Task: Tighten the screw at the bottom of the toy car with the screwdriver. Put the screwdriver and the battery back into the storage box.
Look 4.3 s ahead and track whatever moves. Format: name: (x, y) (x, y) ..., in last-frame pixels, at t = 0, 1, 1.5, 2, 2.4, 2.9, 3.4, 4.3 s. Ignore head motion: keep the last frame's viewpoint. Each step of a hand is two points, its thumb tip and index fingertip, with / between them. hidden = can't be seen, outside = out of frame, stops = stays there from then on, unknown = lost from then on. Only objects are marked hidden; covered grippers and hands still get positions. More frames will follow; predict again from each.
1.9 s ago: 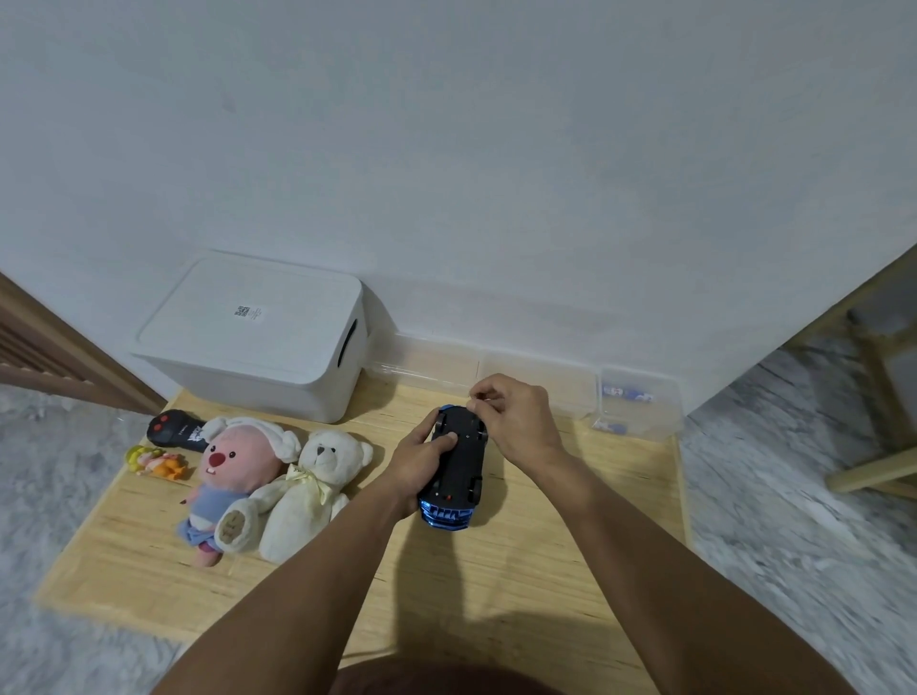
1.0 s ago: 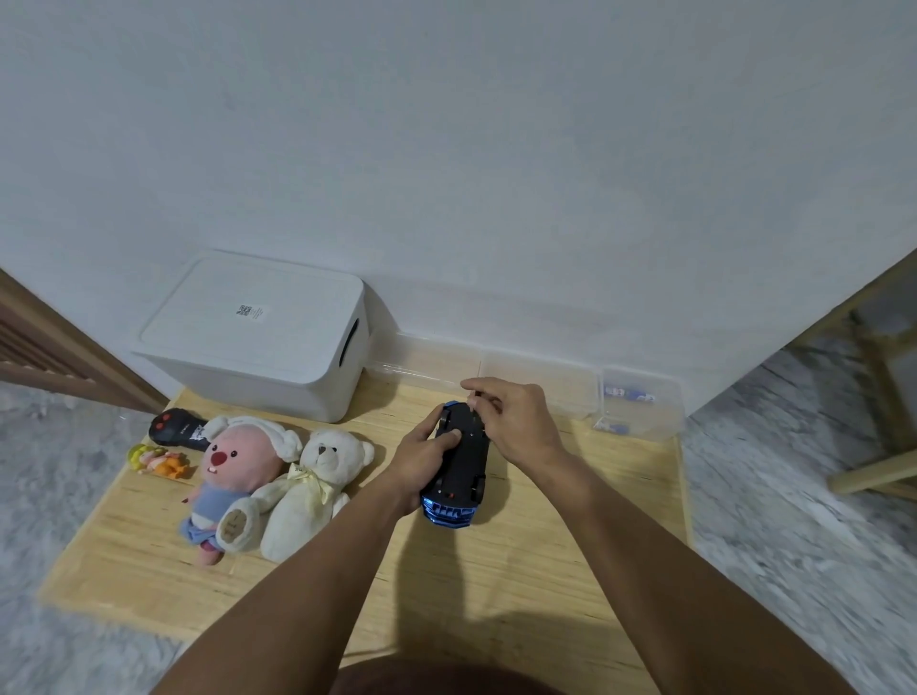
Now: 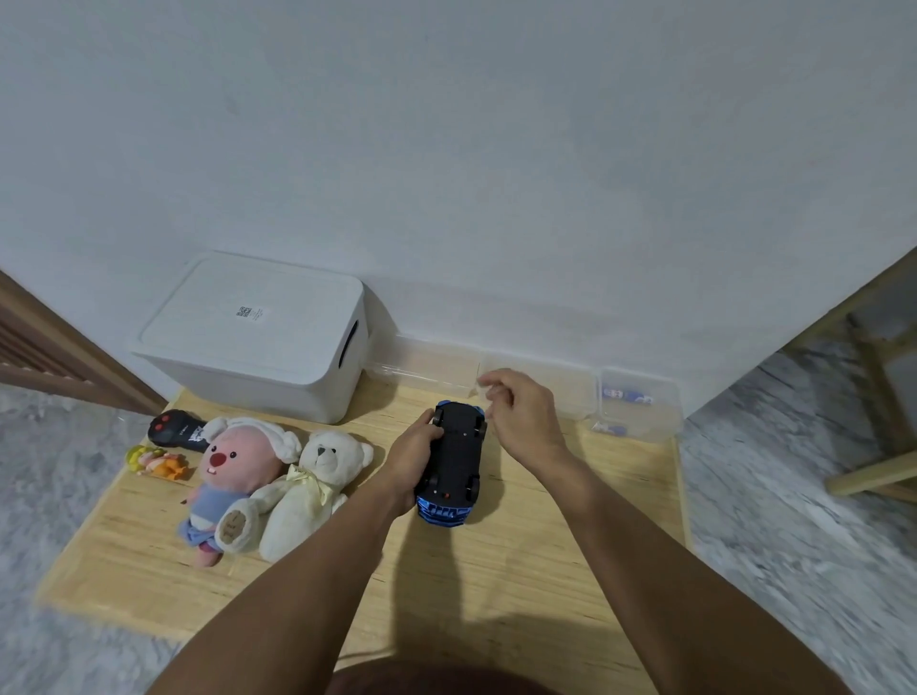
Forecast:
blue toy car: (451, 463) (451, 458) (442, 476) (421, 489) stops
small screwdriver: (480, 390) hidden hidden hidden hidden (538, 438) (551, 426) (533, 407)
left hand: (441, 434)/(460, 424) (435, 431)/(426, 418) (430, 464)/(422, 452) (413, 470)/(397, 456) (407, 463)/(405, 461) (480, 384)/(481, 396) (490, 344)/(486, 385) (479, 333)/(482, 367)
right hand: (500, 389)/(477, 384) (481, 460)/(460, 456) (468, 486)/(463, 472) (452, 500)/(443, 495) (469, 486)/(466, 480) (541, 430)/(532, 419) (556, 425)/(548, 409) (548, 404)/(542, 403)

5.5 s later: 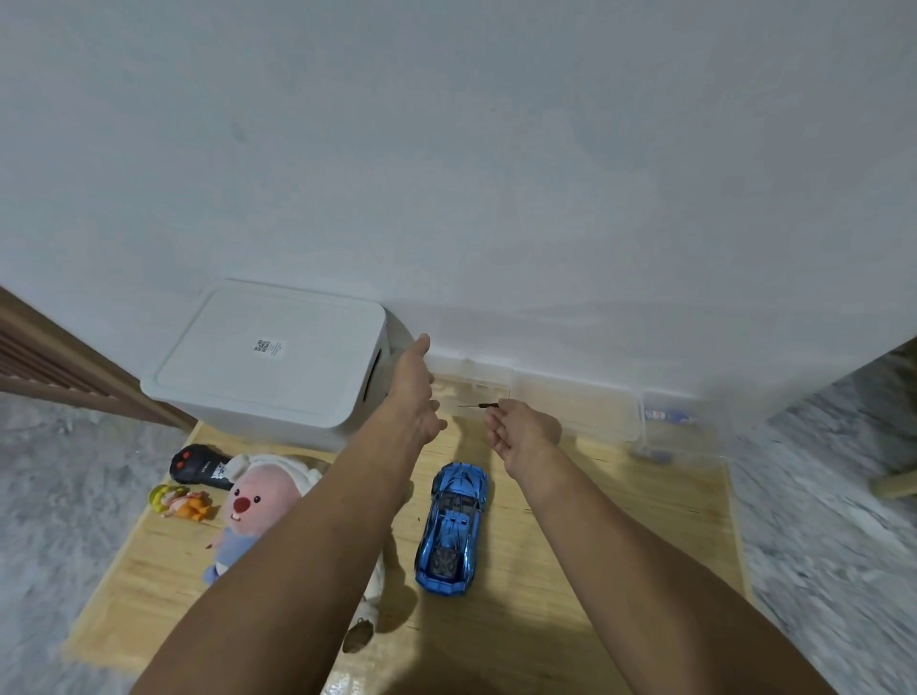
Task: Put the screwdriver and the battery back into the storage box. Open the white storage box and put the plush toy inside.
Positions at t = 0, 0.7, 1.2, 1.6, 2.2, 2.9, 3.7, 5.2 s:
left hand: (434, 340)/(437, 378) (451, 363)/(432, 378) (484, 460)/(468, 386) (491, 474)/(468, 392) (475, 452)/(473, 388) (486, 441)/(474, 387) (279, 330)/(284, 312) (201, 391)/(183, 377)
right hand: (497, 408)/(494, 410) (514, 410)/(509, 401) (554, 454)/(561, 398) (571, 468)/(563, 397) (572, 467)/(561, 396) (604, 455)/(643, 408) (395, 380)/(404, 380) (302, 390)/(336, 388)

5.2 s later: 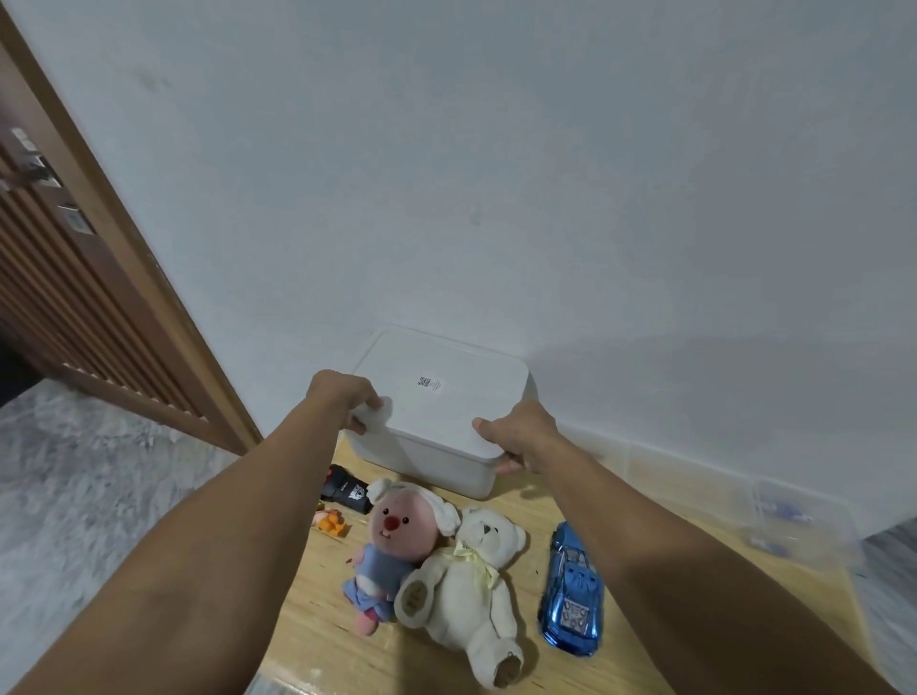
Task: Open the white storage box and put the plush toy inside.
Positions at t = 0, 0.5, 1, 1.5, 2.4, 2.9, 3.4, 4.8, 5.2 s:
white storage box lid: (431, 385) (431, 385) (432, 387) (432, 387) (417, 356) (576, 428) (803, 672) outside outside
pink plush toy in blue outfit: (396, 546) (396, 546) (396, 546) (396, 546) (396, 546) (396, 546) (396, 546) (390, 577) (394, 552)
left hand: (380, 413)/(361, 400) (376, 407)/(357, 399) (375, 412)/(358, 406) (355, 382)/(389, 408) (320, 350)/(323, 354) (487, 424)/(480, 430) (668, 657)/(659, 646) (429, 518)/(420, 501) (413, 546)/(414, 505)
right hand: (471, 424)/(495, 427) (459, 423)/(506, 428) (467, 429)/(507, 423) (486, 441)/(501, 439) (485, 403)/(491, 396) (668, 490)/(660, 485) outside (509, 559)/(514, 542) (452, 564)/(494, 523)

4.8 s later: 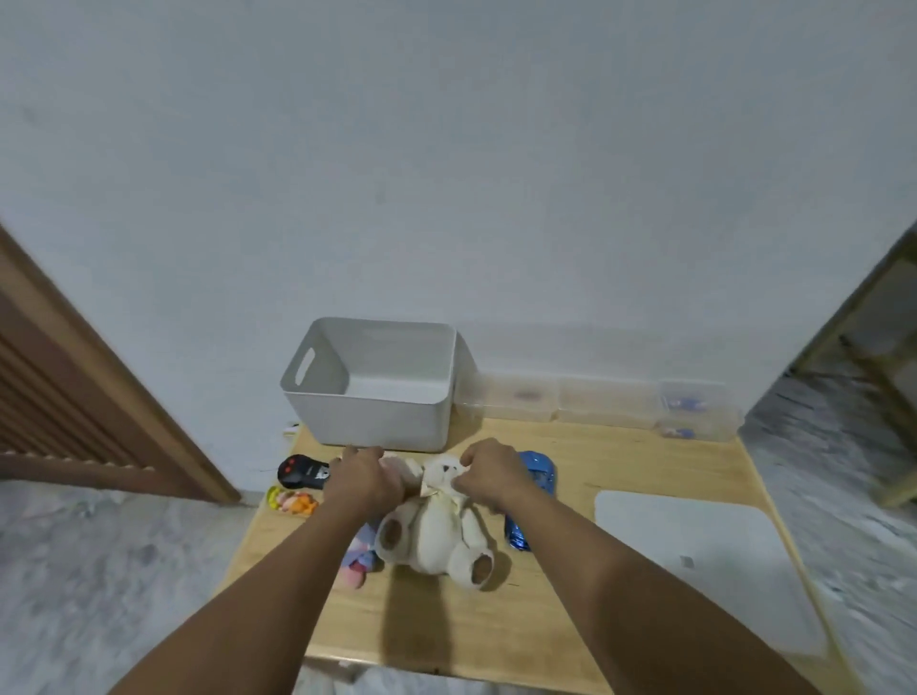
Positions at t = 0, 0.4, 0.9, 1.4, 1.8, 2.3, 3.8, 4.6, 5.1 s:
pink plush toy in blue outfit: (365, 530) (366, 511) (347, 492) (328, 348) (337, 339) (358, 379) (346, 385) stops
white teddy bear: (437, 523) (443, 525) (465, 495) (460, 346) (395, 347) (402, 388) (408, 382) stops
black remote control: (304, 471) (304, 471) (304, 471) (304, 471) (304, 471) (304, 471) (302, 472) (304, 471) (216, 405)
small orange and yellow doll: (292, 502) (292, 502) (292, 502) (292, 502) (292, 502) (292, 502) (296, 501) (280, 511) (186, 451)
left hand: (390, 467)/(380, 459) (381, 498)/(376, 466) (370, 475)/(382, 457) (350, 328)/(354, 305) (351, 325)/(347, 298) (358, 371)/(362, 354) (291, 502)/(290, 491) (299, 512)/(272, 484) (211, 457)/(178, 430)
right hand: (465, 480)/(468, 470) (419, 503)/(451, 463) (425, 467)/(440, 470) (422, 319)/(438, 297) (383, 330)/(398, 290) (394, 379)/(408, 350) (339, 486)/(313, 478) (314, 480)/(309, 456) (227, 416)/(222, 391)

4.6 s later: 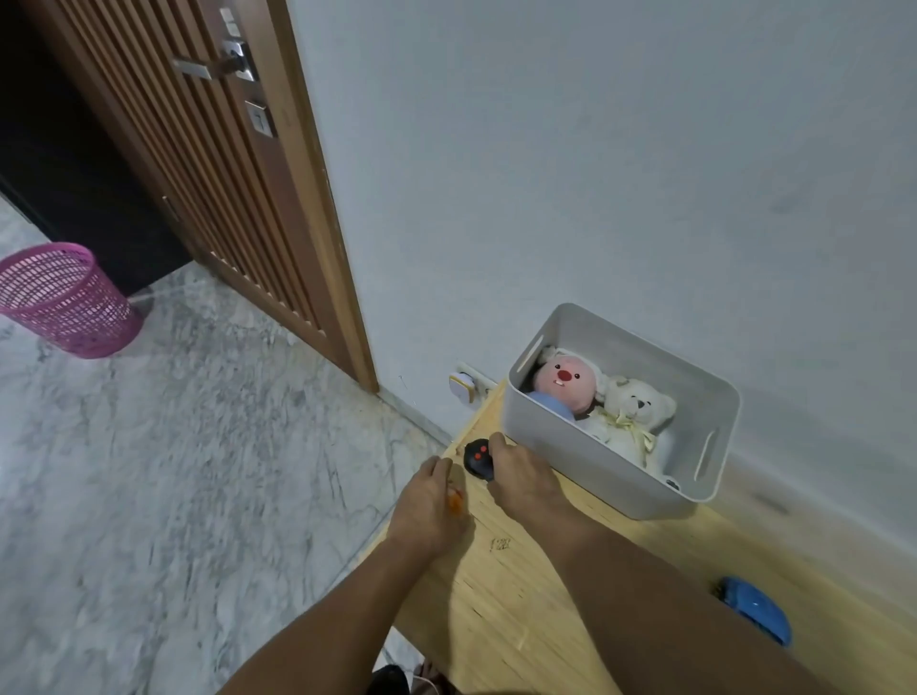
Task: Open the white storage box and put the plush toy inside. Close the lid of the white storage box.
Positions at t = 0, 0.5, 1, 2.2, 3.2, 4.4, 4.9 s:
black remote control: (483, 460) (442, 372) (591, 355) (641, 451) (650, 457) stops
small orange and yellow doll: (453, 499) (398, 403) (518, 363) (602, 391) (605, 411) (642, 427) (642, 427)
left hand: (472, 512)/(452, 462) (417, 421)/(394, 373) (537, 386)/(519, 324) (604, 415)/(612, 370) (640, 382)/(639, 360) outside outside
right hand: (492, 479)/(496, 451) (452, 393)/(454, 360) (602, 381)/(602, 342) (666, 455)/(655, 429) (711, 433)/(717, 417) outside outside

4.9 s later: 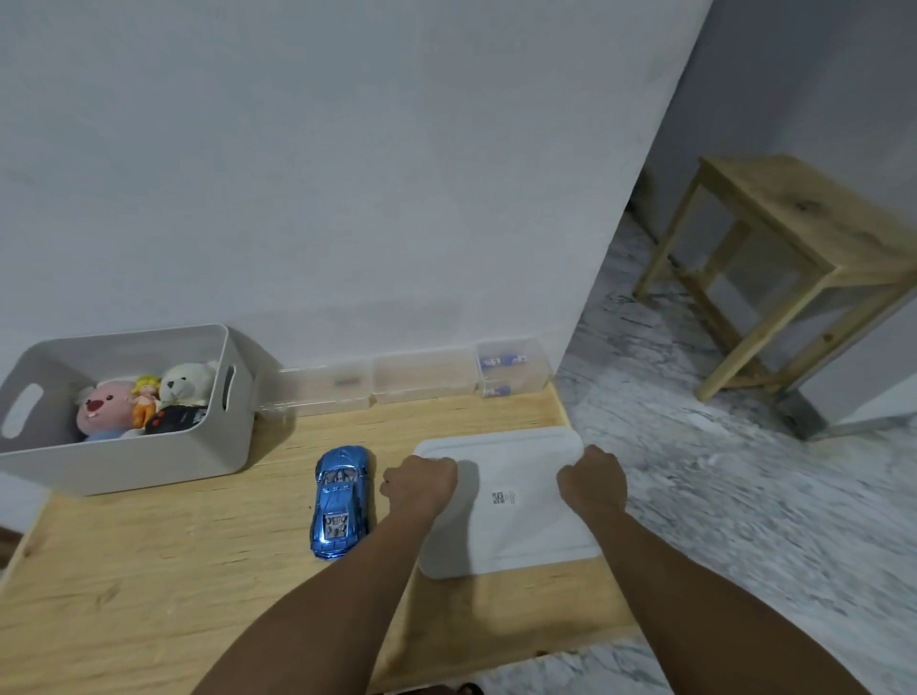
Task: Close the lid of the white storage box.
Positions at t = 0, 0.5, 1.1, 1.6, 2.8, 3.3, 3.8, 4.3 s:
white storage box lid: (504, 497) (427, 418) (180, 389) (14, 385) (58, 386) (76, 387) (84, 387) (83, 389)
left hand: (439, 467)/(423, 478) (341, 395)/(338, 391) (161, 359)/(132, 389) outside (0, 387)/outside (34, 379)/(30, 357) (51, 378)/(32, 354) (134, 423)/(143, 392)
right hand: (574, 474)/(583, 465) (522, 364)/(529, 365) (301, 342)/(357, 329) (216, 362)/(222, 365) (214, 358)/(228, 377) (195, 364)/(213, 336) (189, 366)/(213, 336) (266, 406)/(285, 386)

